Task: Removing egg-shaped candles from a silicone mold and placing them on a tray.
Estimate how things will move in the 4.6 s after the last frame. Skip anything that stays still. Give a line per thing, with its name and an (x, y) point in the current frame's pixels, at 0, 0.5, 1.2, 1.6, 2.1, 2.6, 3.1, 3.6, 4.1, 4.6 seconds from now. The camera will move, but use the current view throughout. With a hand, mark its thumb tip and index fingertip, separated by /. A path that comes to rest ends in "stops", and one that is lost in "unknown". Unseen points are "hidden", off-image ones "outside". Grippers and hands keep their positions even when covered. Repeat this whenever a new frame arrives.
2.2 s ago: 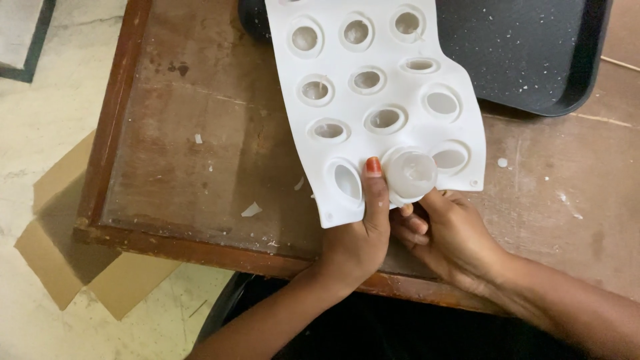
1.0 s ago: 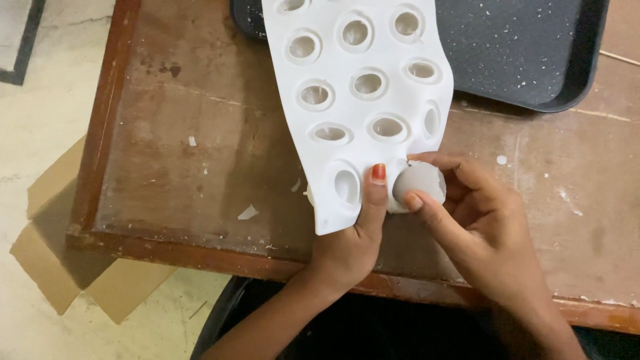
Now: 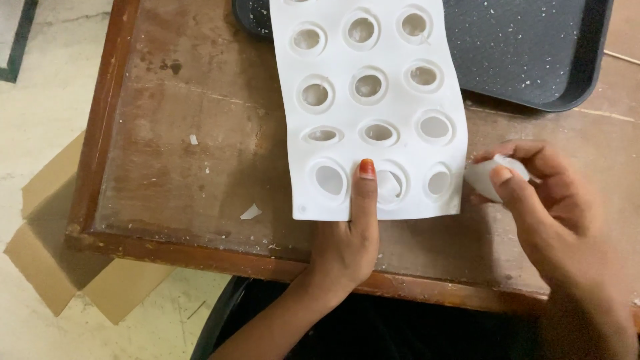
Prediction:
white egg-shaped candle: (495, 178) (523, 192) (593, 227) stops
left hand: (367, 168)/(379, 155) (374, 169)/(393, 167) (364, 166)/(386, 176) (367, 176)/(383, 181) (373, 180)/(380, 170) (374, 189)/(371, 167) (366, 184)/(373, 169) (360, 180)/(377, 152) (411, 204)/(412, 187) (395, 189)/(391, 184)
right hand: (501, 172)/(492, 159) (489, 182)/(508, 141) (388, 210)/(386, 193) (394, 201)/(387, 191) (399, 208)/(396, 183) (407, 198)/(400, 176) (394, 201)/(393, 185) (518, 174)/(517, 167) (420, 219)/(429, 202) (400, 219)/(413, 202)

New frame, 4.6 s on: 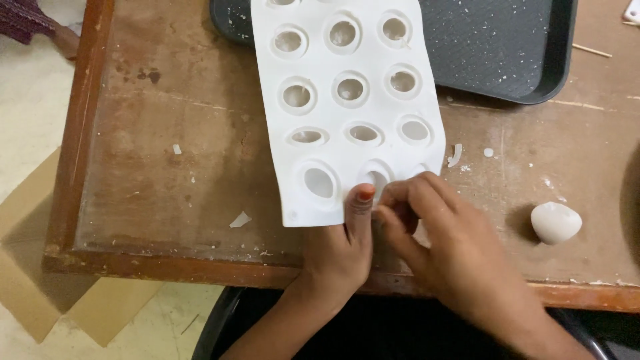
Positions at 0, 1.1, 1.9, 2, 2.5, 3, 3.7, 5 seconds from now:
white silicone egg mold: (350, 108) (359, 100) (346, 104) (348, 101) (328, 108) (347, 115) (342, 108) (349, 104)
triangular white wax flake: (240, 220) (240, 220) (240, 220) (240, 220) (240, 220) (240, 233) hidden (412, 251)
left hand: (371, 191)/(369, 185) (383, 211)/(367, 200) (409, 208)/(366, 141) (411, 209)/(356, 149) (317, 205)/(324, 160) (237, 239)/(231, 232) (281, 207)/(270, 196) (404, 259)/(401, 247)
right hand: (379, 221)/(391, 203) (532, 155)/(535, 145) (490, 163)/(489, 152) (490, 162)/(487, 156) (380, 207)/(378, 186) (383, 195)/(380, 186) (372, 201)/(373, 182) (448, 269)/(445, 255)

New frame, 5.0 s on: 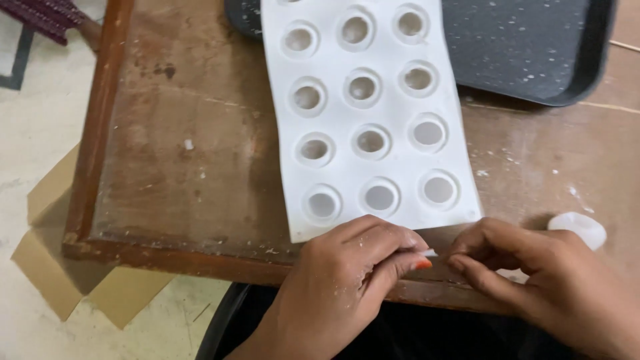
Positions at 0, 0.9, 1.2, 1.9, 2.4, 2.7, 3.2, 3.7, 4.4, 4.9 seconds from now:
white silicone egg mold: (368, 112) (368, 112) (368, 112) (371, 97) (368, 89) (372, 91) (384, 93) (417, 77) (438, 64) (432, 59)
left hand: (418, 261)/(417, 248) (334, 180)/(320, 166) (333, 152)/(297, 117) (376, 87)/(372, 81) (386, 100)/(382, 91) (367, 78)/(357, 70) (346, 124)/(317, 141) (386, 109)/(375, 130) (409, 88)/(422, 87) (401, 87)/(402, 113)

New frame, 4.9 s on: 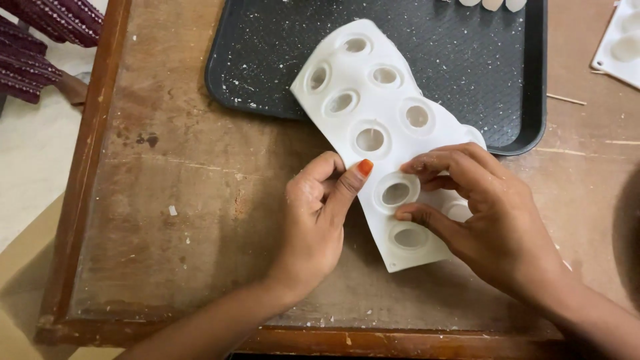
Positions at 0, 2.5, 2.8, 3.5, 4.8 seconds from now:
white silicone egg mold: (392, 148) (401, 173) (409, 181) (409, 169) (409, 175)
left hand: (366, 168)/(368, 189) (393, 187)/(390, 170) (406, 200)/(413, 197) (377, 181)/(386, 178) (380, 180)/(382, 223)

